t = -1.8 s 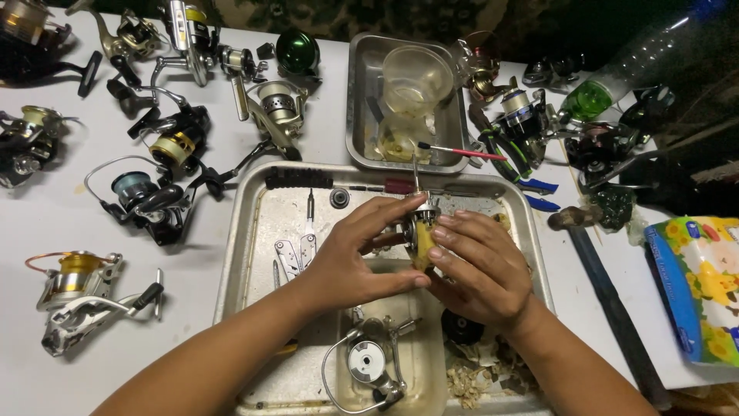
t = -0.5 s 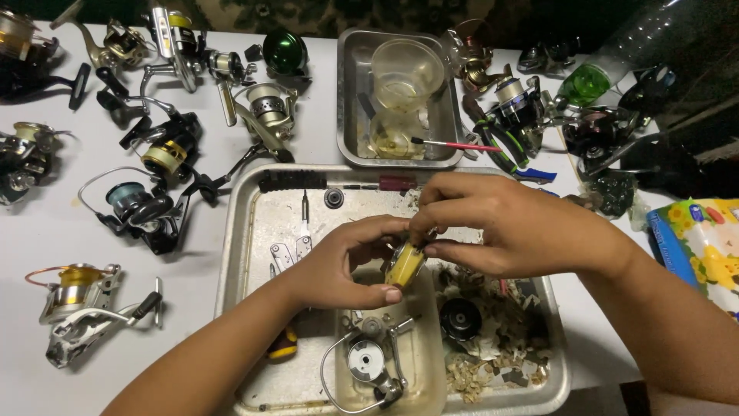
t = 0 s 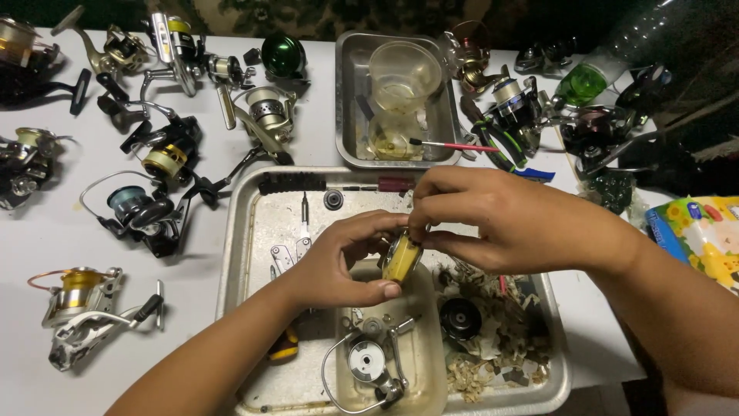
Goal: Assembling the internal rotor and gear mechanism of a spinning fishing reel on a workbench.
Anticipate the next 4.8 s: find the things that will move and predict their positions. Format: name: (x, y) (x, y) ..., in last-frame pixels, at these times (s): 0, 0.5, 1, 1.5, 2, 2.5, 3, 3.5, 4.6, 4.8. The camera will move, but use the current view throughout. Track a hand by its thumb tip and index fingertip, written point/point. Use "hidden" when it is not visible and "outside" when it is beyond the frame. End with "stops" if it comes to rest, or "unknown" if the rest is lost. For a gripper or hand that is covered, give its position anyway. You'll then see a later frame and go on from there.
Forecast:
yellow and silver fishing reel body: (401, 257) (401, 256) (401, 258) (395, 237) (401, 235) (406, 238) stops
left hand: (397, 289)/(411, 221) (399, 290)/(412, 222) (400, 288)/(412, 230) (393, 274)/(403, 213) (399, 278)/(388, 202) (408, 269)/(390, 218) (414, 265)/(400, 207) (418, 264)/(408, 195) (413, 268)/(406, 196) (416, 270)/(408, 195)
right hand: (425, 244)/(411, 233) (424, 238)/(409, 227) (426, 244)/(408, 232) (416, 244)/(414, 209) (415, 258)/(429, 203) (420, 246)/(433, 214) (420, 241)/(429, 214) (421, 239)/(429, 215) stops

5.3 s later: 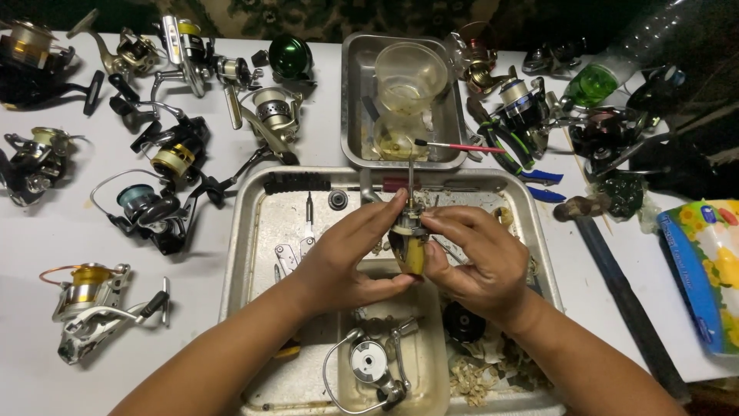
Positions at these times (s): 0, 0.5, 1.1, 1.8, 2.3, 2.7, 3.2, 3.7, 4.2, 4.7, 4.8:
yellow and silver fishing reel body: (410, 244) (409, 243) (401, 240) (391, 242) (391, 247) (393, 245) (399, 233) (400, 233) (419, 214) (419, 220) (417, 223)
left hand: (417, 273)/(409, 195) (412, 274)/(411, 198) (397, 268)/(400, 213) (393, 257)/(398, 232) (400, 256)/(400, 238) (402, 257)/(400, 234) (412, 258)/(404, 180) (419, 267)/(394, 173) (402, 240)/(402, 189) (407, 243)/(407, 185) (406, 246)/(408, 185)
right hand: (428, 242)/(427, 221) (431, 239)/(431, 218) (421, 233)/(427, 215) (420, 239)/(419, 235) (418, 244)/(421, 241) (414, 266)/(413, 231) (409, 259)/(403, 214) (412, 258)/(408, 213) (428, 241)/(424, 189) (442, 217)/(424, 191) (442, 217)/(422, 193)

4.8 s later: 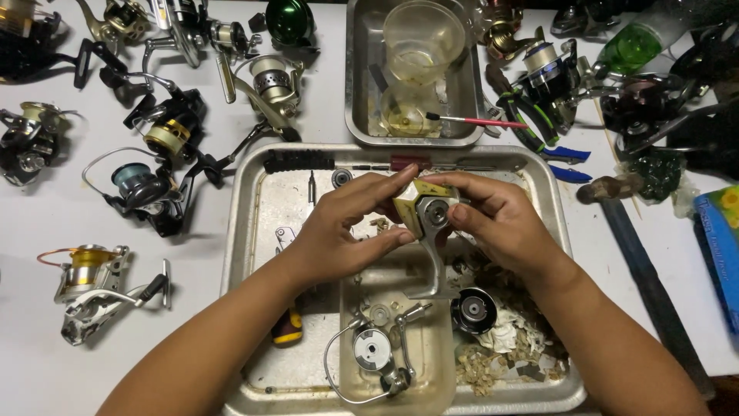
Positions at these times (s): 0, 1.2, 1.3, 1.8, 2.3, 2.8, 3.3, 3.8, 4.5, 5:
yellow and silver fishing reel body: (425, 208) (428, 224) (428, 225) (427, 229) (428, 232) (429, 228) (430, 231) (429, 231) (425, 227) (429, 213)
left hand: (412, 234)/(415, 167) (419, 230)/(422, 202) (417, 232)/(420, 206) (412, 233)/(416, 206) (414, 242)/(415, 219) (409, 237)/(407, 212) (415, 243)/(417, 219) (415, 239)/(418, 217) (413, 236)/(416, 213) (410, 218)/(410, 185)
right hand: (453, 201)/(431, 173) (439, 243)/(440, 206) (440, 246)/(439, 209) (439, 250)/(446, 217) (442, 258)/(449, 216) (445, 258)/(454, 212) (440, 255)/(458, 214) (442, 255)/(456, 213) (441, 255)/(462, 217) (448, 225)/(450, 178)

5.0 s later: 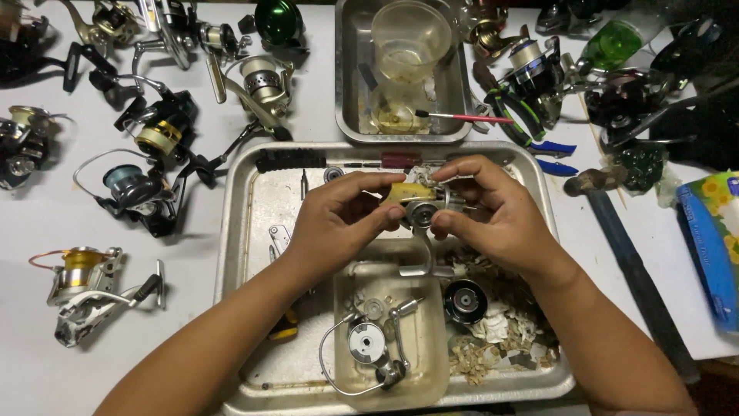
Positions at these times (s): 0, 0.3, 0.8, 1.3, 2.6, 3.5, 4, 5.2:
left hand: (401, 211)/(400, 179) (401, 211)/(397, 173) (398, 209)/(397, 170) (400, 209)/(398, 169) (412, 224)/(415, 179) (403, 225)/(406, 194) (409, 235)/(416, 213) (414, 236)/(420, 211)
right hand: (438, 217)/(439, 172) (436, 215)/(434, 173) (438, 210)/(435, 170) (441, 209)/(437, 170) (437, 234)/(450, 189) (450, 205)/(454, 199) (444, 220)/(448, 198) (449, 202)/(445, 204)

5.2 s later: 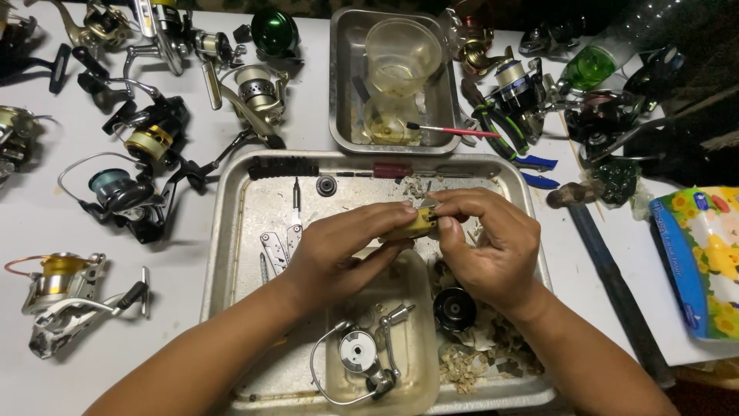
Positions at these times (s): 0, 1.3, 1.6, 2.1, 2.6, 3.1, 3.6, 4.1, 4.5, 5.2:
left hand: (406, 243)/(413, 218) (408, 244)/(415, 204) (403, 235)/(411, 211) (403, 239)/(409, 203) (404, 227)/(413, 190) (401, 226)/(399, 190) (403, 236)/(405, 191) (402, 235)/(404, 193) (410, 240)/(410, 182) (407, 240)/(411, 192)
right hand: (440, 211)/(436, 212) (446, 208)/(437, 206) (446, 207)/(433, 208) (443, 203)/(431, 204) (443, 203)/(433, 202) (446, 200)/(438, 199) (455, 196)/(444, 195) (455, 197)/(444, 194) (448, 207)/(440, 205) (441, 216)/(437, 213)

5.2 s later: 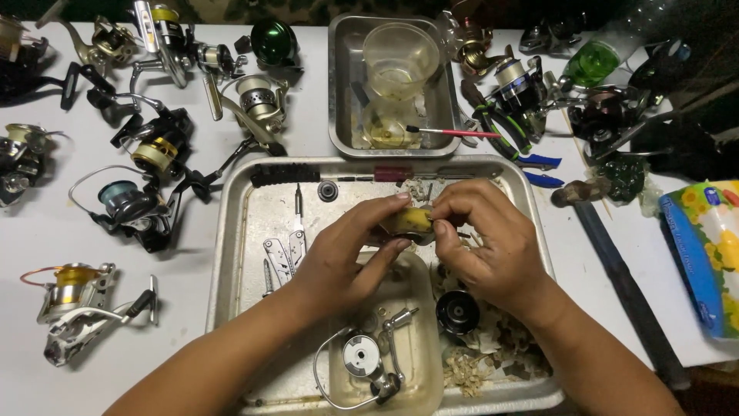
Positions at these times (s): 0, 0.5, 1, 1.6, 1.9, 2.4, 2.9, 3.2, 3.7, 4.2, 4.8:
yellow and silver fishing reel body: (412, 223) (412, 220) (405, 215) (405, 216) (406, 213) (403, 205) (398, 208) (398, 209) (395, 211) (398, 209) (380, 211)
left hand: (405, 243)/(406, 195) (403, 237)/(403, 206) (397, 232)/(395, 201) (397, 230)/(390, 190) (397, 226)/(390, 190) (390, 215)/(391, 173) (402, 231)/(392, 178) (401, 237)/(390, 180) (401, 240)/(384, 181) (400, 246)/(387, 178) (372, 244)/(371, 184)
right hand: (438, 219)/(434, 215) (438, 214)/(431, 211) (438, 208)/(427, 206) (435, 210)/(430, 207) (436, 207)/(427, 207) (411, 242)/(418, 200) (405, 248)/(411, 206) (403, 249)/(410, 210) (407, 246)/(418, 206) (405, 252)/(424, 219) (411, 243)/(414, 188)

